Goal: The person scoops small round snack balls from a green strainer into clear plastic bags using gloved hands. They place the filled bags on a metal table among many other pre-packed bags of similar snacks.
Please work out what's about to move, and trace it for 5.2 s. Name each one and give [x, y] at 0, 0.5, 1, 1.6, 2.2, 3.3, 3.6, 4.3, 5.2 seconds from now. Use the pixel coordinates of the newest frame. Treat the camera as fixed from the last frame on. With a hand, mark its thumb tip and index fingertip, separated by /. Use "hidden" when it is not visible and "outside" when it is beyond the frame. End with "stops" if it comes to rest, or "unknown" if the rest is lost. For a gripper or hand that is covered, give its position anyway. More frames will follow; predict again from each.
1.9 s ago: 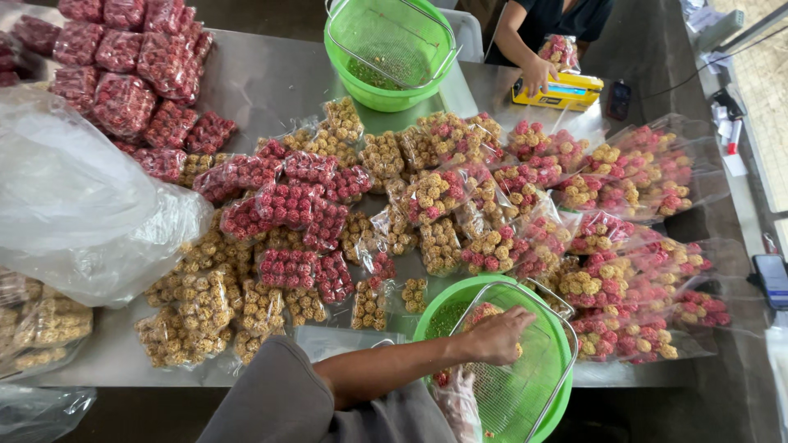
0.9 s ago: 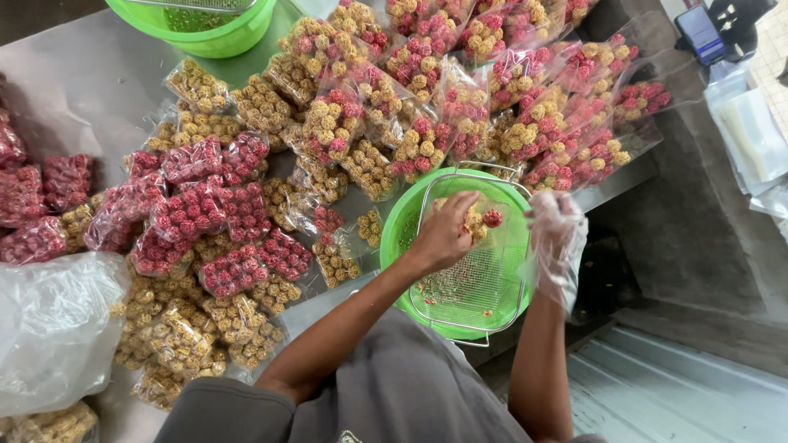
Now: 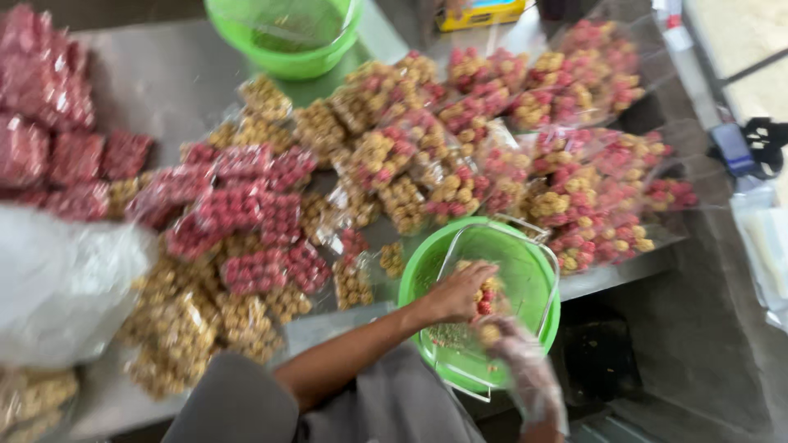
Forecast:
clear bag of mixed red and yellow snack balls: [478, 290] [482, 288] [431, 262] [364, 190] [317, 78] stops
small packet of a few red snack balls: [350, 242] [350, 242] [350, 242] [350, 242] [350, 242] [350, 242] [349, 226] [433, 230] [481, 293]
small packet of a few yellow snack balls: [392, 258] [392, 258] [392, 258] [392, 258] [392, 258] [392, 258] [392, 258] [421, 257] [530, 308]
left hand: [480, 311]/[497, 264] [488, 300]/[506, 266] [458, 286]/[475, 262] [343, 172]/[354, 157] [321, 100]/[314, 68] [365, 258]/[330, 237] [353, 246]/[348, 245] [401, 237]/[398, 238] [462, 293]/[468, 296]
right hand: [493, 342]/[485, 327] [498, 308]/[504, 292] [464, 320]/[463, 301] [459, 275]/[457, 264] [439, 275]/[441, 266] [414, 297]/[418, 285] [414, 302]/[418, 292] [444, 288]/[465, 269] [532, 337]/[534, 344]

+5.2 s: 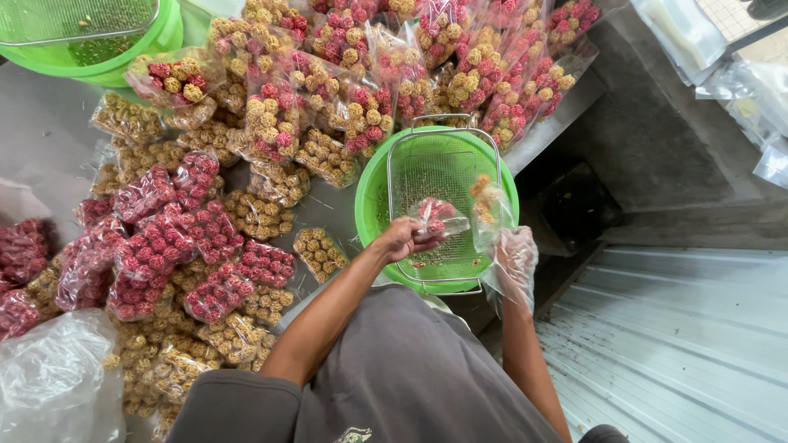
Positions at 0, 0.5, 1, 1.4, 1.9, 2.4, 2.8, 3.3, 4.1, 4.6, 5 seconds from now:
small packet of a few red snack balls: [436, 218] [418, 224] [406, 233] [394, 241] [398, 233] [361, 291] [363, 315] outside hidden hidden hidden
small packet of a few yellow snack balls: [489, 207] [459, 214] [475, 220] [431, 226] [371, 248] [348, 332] [362, 336] [188, 384] hidden hidden hidden
full packet of red snack balls: [218, 293] [218, 293] [218, 293] [218, 293] [218, 293] [218, 293] [218, 293] [218, 293] [196, 290] [182, 288] [185, 294]
full packet of yellow snack balls: [185, 369] [185, 369] [185, 369] [185, 369] [185, 369] [185, 369] [185, 369] [185, 369] [185, 369] [185, 369] [168, 364]
left hand: [423, 225]/[431, 225] [433, 233]/[431, 235] [422, 242]/[418, 252] [416, 240]/[415, 236] [364, 268]/[357, 257] [354, 348]/[349, 345] [362, 346]/[354, 345] [191, 406]/[175, 408] outside outside [189, 359]/[162, 390]
right hand: [501, 233]/[507, 238] [465, 218]/[468, 217] [494, 216]/[492, 219] [439, 259]/[442, 256] [534, 203]/[534, 196] [549, 97]/[553, 105] [507, 108]/[508, 105] [368, 220]/[362, 205] outside [207, 271]/[188, 261] [219, 278]/[204, 280]

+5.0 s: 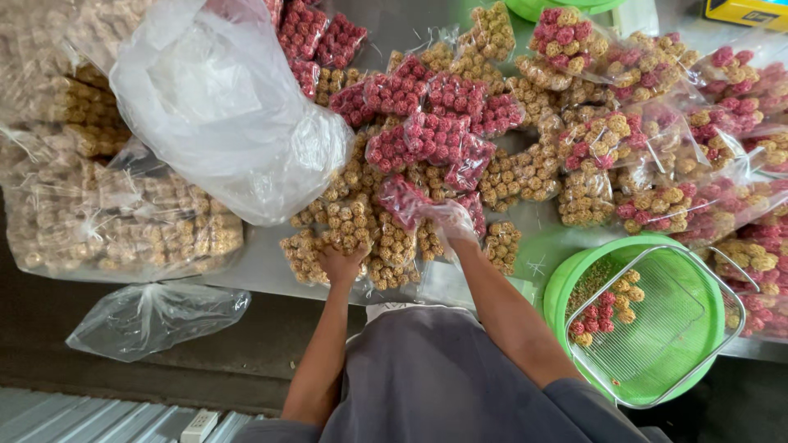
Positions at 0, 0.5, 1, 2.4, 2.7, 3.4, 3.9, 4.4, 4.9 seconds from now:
full packet of red snack balls: [405, 201] [395, 206] [523, 277] [622, 365] [635, 367] [639, 348] [708, 368] [724, 379] [568, 300]
full packet of yellow snack balls: [347, 231] [353, 221] [458, 238] hidden hidden [632, 392] [677, 377] [704, 386] [557, 299]
left hand: [365, 246]/[327, 242] [362, 238]/[341, 225] [467, 263]/[467, 235] [618, 366]/[605, 355] [648, 382]/[629, 374] [637, 373]/[626, 378] [624, 341]/[599, 337] [704, 426]/[714, 345] [559, 318]/[559, 297]
right hand: [435, 216]/[423, 204] [408, 217]/[410, 210] [536, 294]/[535, 264] [657, 393]/[647, 382] [660, 386]/[639, 374] [658, 407]/[666, 387] [733, 389]/[728, 386] [762, 406]/[757, 400] [622, 310]/[610, 305]

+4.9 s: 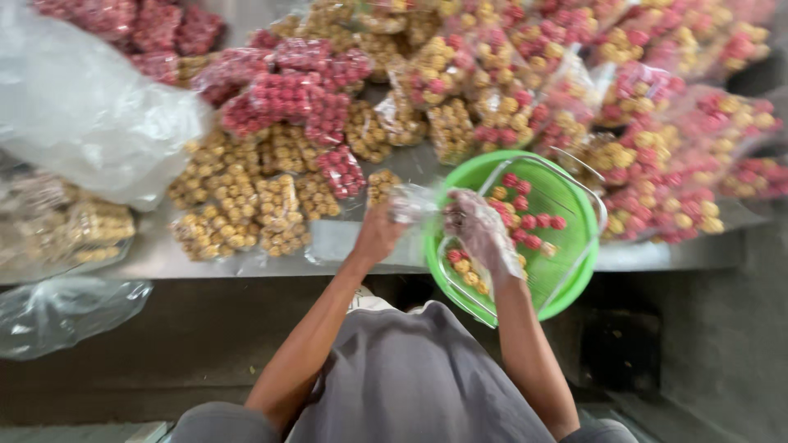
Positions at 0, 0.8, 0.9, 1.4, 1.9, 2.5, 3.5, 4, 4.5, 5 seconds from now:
full packet of red snack balls: [416, 204] outside hidden hidden hidden hidden hidden hidden hidden hidden
full packet of yellow snack balls: [411, 208] outside hidden hidden hidden hidden hidden hidden hidden hidden
clear plastic bag: hidden hidden hidden hidden [363, 223] [390, 188] [465, 203] [510, 207] [502, 176] [536, 181]
left hand: [408, 220]/[406, 202] outside outside [348, 240]/[347, 218] [348, 205]/[347, 206] [368, 179]/[370, 168] [444, 193]/[454, 177] [469, 217]/[497, 204] [482, 191]/[490, 180] [484, 197]/[504, 163]
right hand: [459, 201]/[453, 202] [413, 181]/[418, 179] [439, 178]/[440, 176] [535, 268]/[550, 266] [473, 244]/[488, 231] [414, 172]/[414, 170] [482, 200]/[477, 191] [500, 217]/[519, 195] [549, 232]/[520, 219] [548, 226]/[560, 220]

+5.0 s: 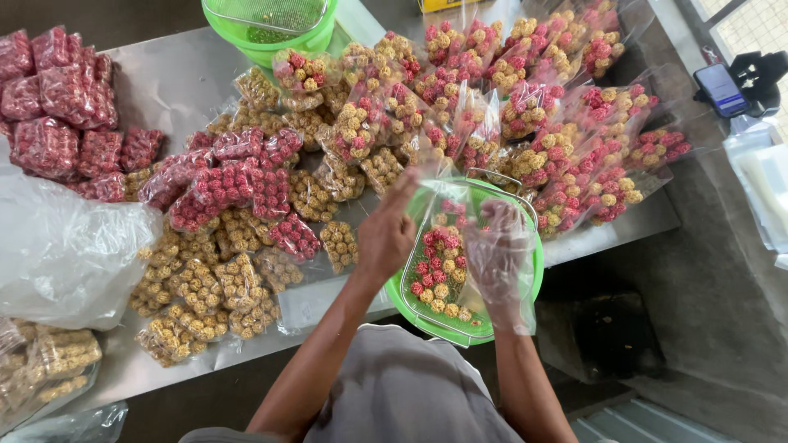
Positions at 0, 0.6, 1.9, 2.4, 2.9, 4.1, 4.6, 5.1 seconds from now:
clear plastic bag: [441, 191] [463, 240] [460, 241] [456, 240] [449, 251] [448, 264] [445, 257] [453, 263]
left hand: [406, 216]/[413, 183] [474, 304]/[499, 282] [449, 280]/[444, 212] [445, 269]/[444, 210] [439, 270]/[431, 220] [423, 273]/[442, 229] [426, 273]/[440, 227] [435, 277]/[446, 228]
right hand: [461, 224]/[471, 217] [422, 238]/[430, 223] [498, 238]/[504, 218] [474, 264]/[490, 249] [439, 311]/[447, 296] [481, 225]/[465, 214] [437, 265]/[443, 236] [497, 247]/[493, 235]

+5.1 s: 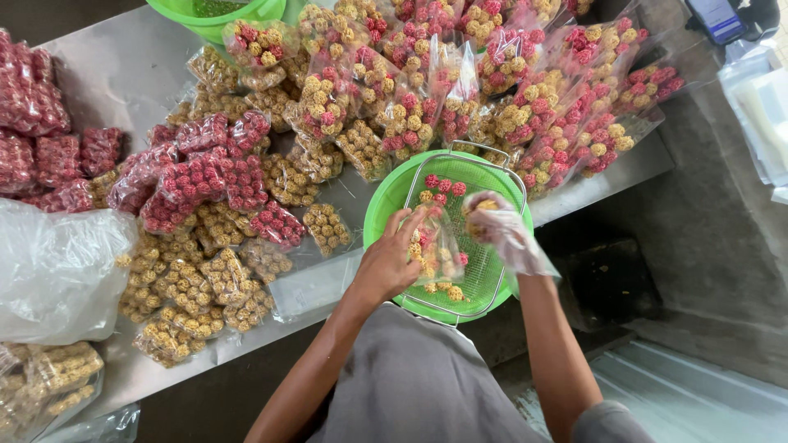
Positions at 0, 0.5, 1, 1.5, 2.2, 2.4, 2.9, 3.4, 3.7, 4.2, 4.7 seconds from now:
clear plastic bag: [431, 246] [415, 245] [429, 238] [427, 241] [429, 231] [435, 231] [445, 232] [445, 232] [441, 232] [433, 228] [443, 206]
left hand: [413, 263]/[420, 210] [397, 255]/[401, 211] [414, 257]/[414, 209] [401, 255]/[408, 210] [412, 249]/[417, 199] [418, 252]/[419, 198] [428, 244]/[432, 193] [424, 240]/[423, 196] [424, 246]/[423, 193] [416, 237]/[421, 186] [425, 217]/[431, 164]
right hand: [478, 222]/[474, 209] [454, 254]/[465, 235] [434, 255]/[443, 240] [456, 219]/[469, 181] [433, 242]/[439, 205] [467, 204]/[469, 187] [460, 243]/[462, 224] [430, 289]/[434, 255] [456, 257]/[458, 244] [493, 207]/[494, 193] [400, 264]/[409, 237]

